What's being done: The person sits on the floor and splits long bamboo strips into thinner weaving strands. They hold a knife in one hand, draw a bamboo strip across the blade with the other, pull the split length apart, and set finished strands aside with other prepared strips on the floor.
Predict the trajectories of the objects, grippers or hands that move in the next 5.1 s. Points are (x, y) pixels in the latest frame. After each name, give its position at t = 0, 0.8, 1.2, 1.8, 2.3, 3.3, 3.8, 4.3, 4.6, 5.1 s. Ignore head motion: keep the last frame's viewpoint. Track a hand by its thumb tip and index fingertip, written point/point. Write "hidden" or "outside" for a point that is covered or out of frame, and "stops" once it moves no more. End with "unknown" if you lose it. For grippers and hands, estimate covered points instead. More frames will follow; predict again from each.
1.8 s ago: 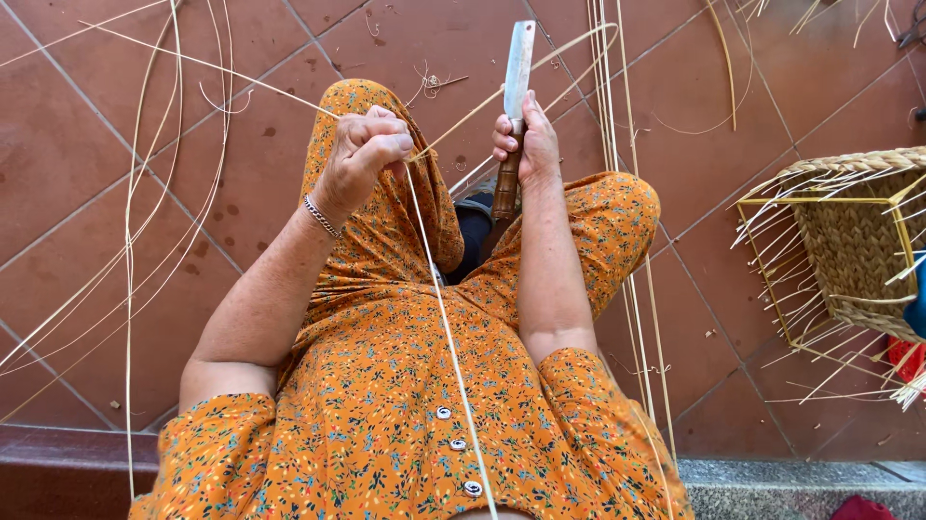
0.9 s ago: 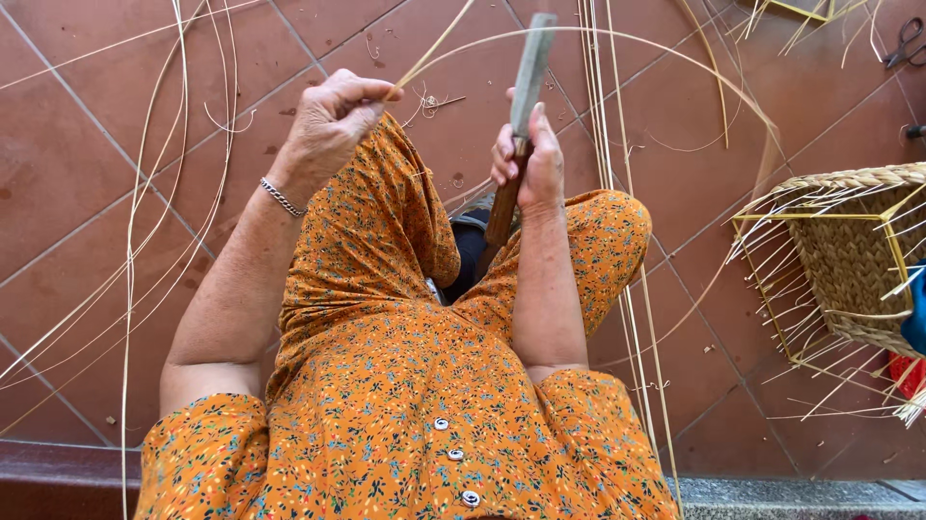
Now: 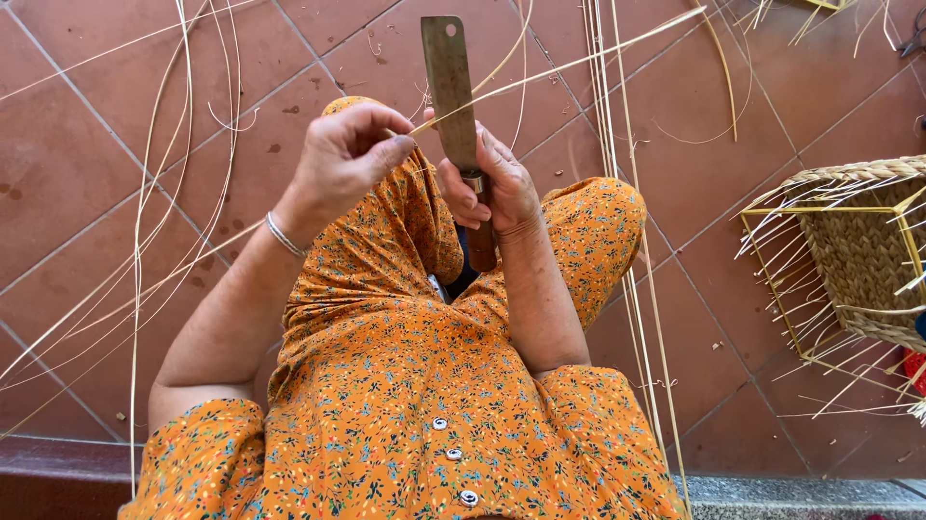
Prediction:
wooden-handled knife: (463, 147) (433, 157) (462, 152) (435, 170) (462, 164) (415, 175) (368, 207) (438, 193) (451, 189) (468, 178)
long pale bamboo strip: (414, 131) (408, 147) (408, 146) (413, 149) (404, 153) (436, 107) (424, 39) (345, 68) (301, 84) (308, 92)
left hand: (407, 143)/(410, 132) (399, 154)/(400, 145) (398, 152)/(404, 148) (400, 155)/(405, 152) (393, 159)/(399, 159) (414, 124)/(389, 63) (428, 64)/(423, 71) unknown
right hand: (483, 134)/(429, 112) (461, 149)/(415, 139) (490, 145)/(446, 125) (465, 155)/(423, 148) (489, 149)/(422, 127) (433, 151)/(403, 141) (371, 180)/(347, 186) (448, 184)/(419, 156) (467, 187)/(422, 156) (467, 177)/(444, 144)

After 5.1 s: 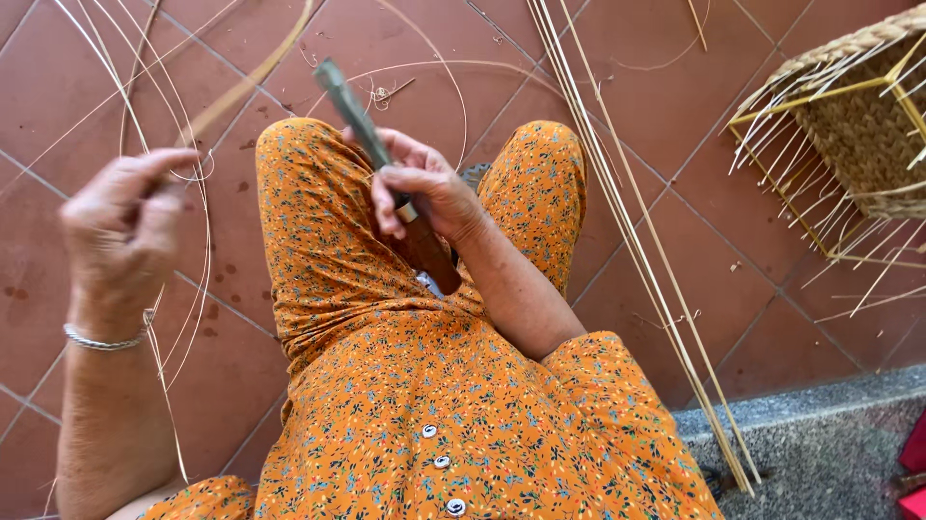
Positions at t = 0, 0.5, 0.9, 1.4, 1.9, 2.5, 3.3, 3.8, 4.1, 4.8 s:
wooden-handled knife: (388, 173) (393, 104) outside (416, 148) (425, 173) (401, 196) (393, 205) (419, 183) (442, 167) (503, 136)
long pale bamboo strip: (195, 133) (227, 192) (252, 108) (354, 165) (347, 187) (363, 184) (364, 199) (358, 212) (363, 204) (373, 189)
left hand: (162, 189)/(181, 164) (152, 245)/(163, 236) (140, 245)/(151, 241) (338, 187)/(327, 144) (325, 201)/(326, 195) (349, 197)/(353, 193) (349, 214)/(353, 210) (329, 239)/(333, 234) (311, 245)/(317, 241) (268, 258)/(272, 250)
right hand: (384, 172)/(355, 145) (389, 100)/(354, 40) outside (410, 142)/(393, 126) (418, 166)/(415, 138) (392, 194)/(390, 160) (391, 193)/(384, 173) (421, 170)/(417, 160) (445, 156)/(440, 149) (510, 122)/(506, 113)

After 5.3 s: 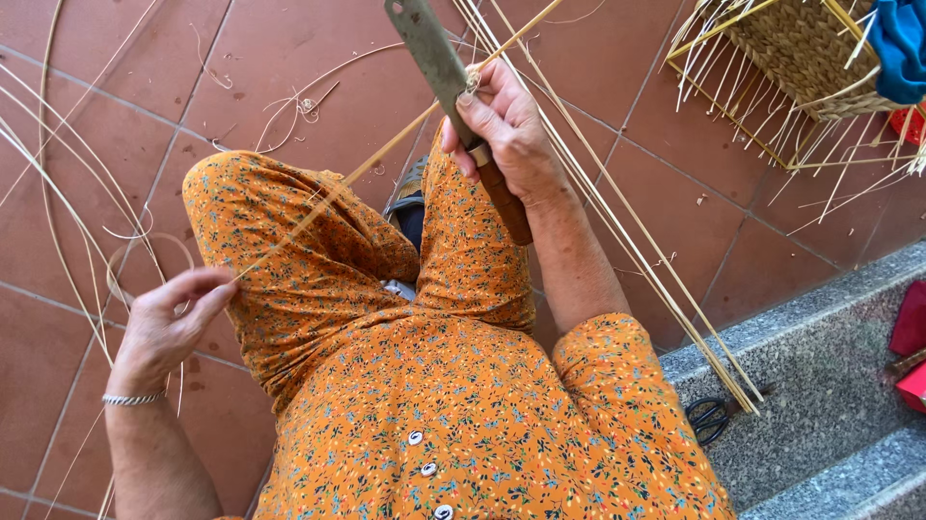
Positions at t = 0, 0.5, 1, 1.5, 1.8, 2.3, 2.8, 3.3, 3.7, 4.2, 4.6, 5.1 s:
wooden-handled knife: (463, 113) (402, 182) (464, 139) (496, 113) (424, 186) (386, 203) (490, 125) (390, 212) (439, 176) (497, 158) (380, 237) (388, 225)
long pale bamboo strip: (326, 202) (351, 196) (347, 199) (271, 175) (313, 159) (330, 176) (323, 177) (349, 185) (342, 209) (346, 206) (372, 204) (337, 234)
left hand: (230, 290)/(230, 271) (333, 214)/(333, 208) (292, 248)/(296, 244) (256, 212)/(260, 200) (302, 186)/(310, 175) (321, 192)/(331, 179) (311, 197)/(324, 189) (345, 188)/(347, 178) (319, 222)/(326, 218) (331, 218)/(330, 215) (347, 223)/(350, 216) (321, 252)/(318, 246)
right hand: (462, 95)/(463, 92) (404, 166)/(401, 157) (467, 121)/(469, 110) (506, 107)/(490, 65) (427, 177)/(391, 131) (388, 191)/(365, 132) (498, 114)/(513, 56) (391, 201)/(380, 152) (438, 168)/(432, 132) (504, 140)/(486, 91) (375, 225)/(364, 208) (380, 206)/(374, 194)

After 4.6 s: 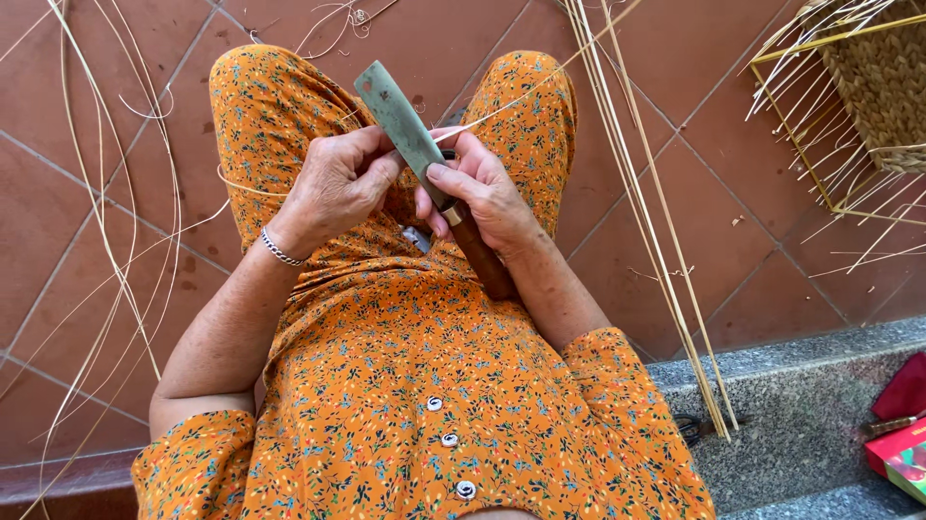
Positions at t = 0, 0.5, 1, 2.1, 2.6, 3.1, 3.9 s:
wooden-handled knife: (434, 181) (445, 168) (480, 134) (573, 96) (628, 77) (609, 62) (602, 48)
long pale bamboo strip: (434, 140) (388, 165) (374, 160) (351, 129) (375, 113) (199, 76) (318, 202)
left hand: (402, 155)/(406, 148) (367, 181)/(364, 174) (308, 201)/(305, 189) (153, 205)/(153, 200) (126, 201)/(127, 199) (185, 137)/(192, 138) (277, 200)/(287, 199)
right hand: (434, 165)/(424, 142) (443, 145)/(438, 130) (480, 114)/(478, 101) (575, 67)/(579, 55) (638, 38)/(645, 30) (632, 34)/outside outside

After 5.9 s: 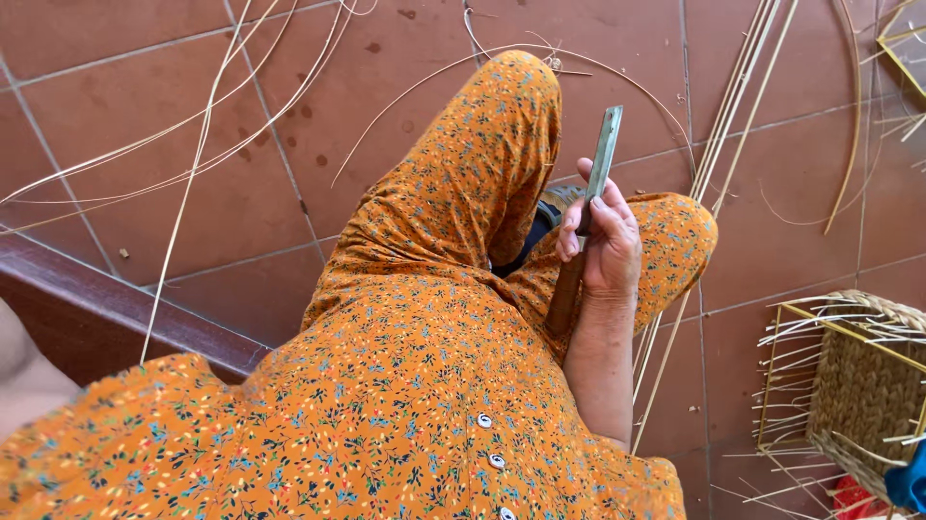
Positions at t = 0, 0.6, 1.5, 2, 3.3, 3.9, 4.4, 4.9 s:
wooden-handled knife: (587, 217) (590, 203) (705, 224) (780, 269) (805, 319) (824, 277) (823, 293) (824, 290)
long pale bamboo strip: hidden (214, 178) (183, 8) stops
left hand: (118, 28)/(115, 21) (197, 165)/(203, 160) (400, 170)/(423, 158) (485, 496)/outside outside (606, 39)/(603, 34) outside outside
right hand: (599, 201)/(585, 163) (600, 181)/(588, 147) (742, 197)/(732, 160) (864, 230)/(851, 230) (848, 311)/(866, 281) (845, 271)/(854, 243) (843, 289)/(855, 267) (848, 291)/(859, 263)

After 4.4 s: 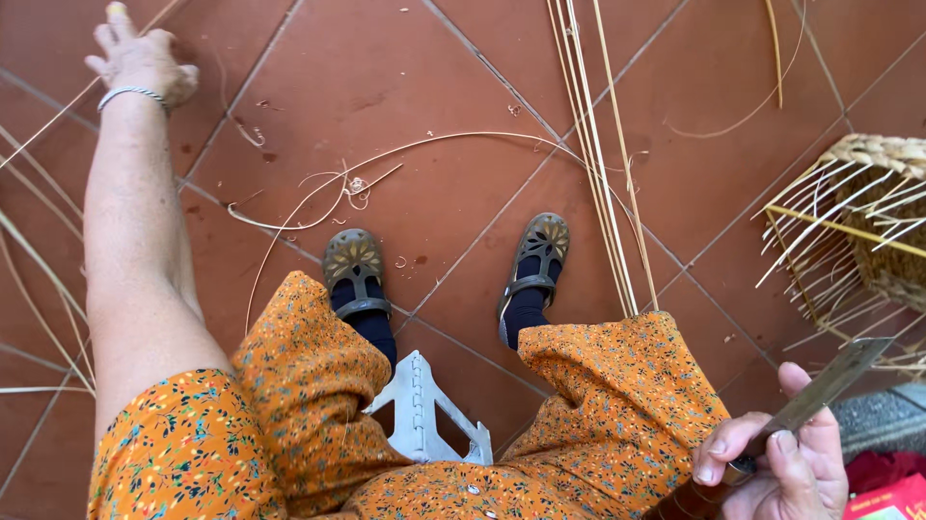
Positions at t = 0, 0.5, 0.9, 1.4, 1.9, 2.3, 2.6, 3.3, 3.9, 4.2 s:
wooden-handled knife: (760, 448) (747, 504) outside outside outside outside outside outside outside outside
thin curved bamboo strand: (456, 134) (456, 134) (456, 134) (456, 134) (441, 134) (398, 145) (414, 319) (342, 414) (327, 422) (318, 422)
long straight bamboo strip: (94, 84) (111, 118) (161, 265) (235, 465) stops
left hand: (211, 71)/(190, 29) (183, 29)/(186, 27) (142, 257)/(156, 250) (347, 228)/(343, 221) (378, 188)/(372, 160) (364, 242)/(364, 237) outside outside outside outside
right hand: (781, 440)/(791, 374) (775, 504)/(783, 426) outside/(766, 481) outside/(782, 500) outside/(791, 495) outside/(726, 477) outside outside outside outside

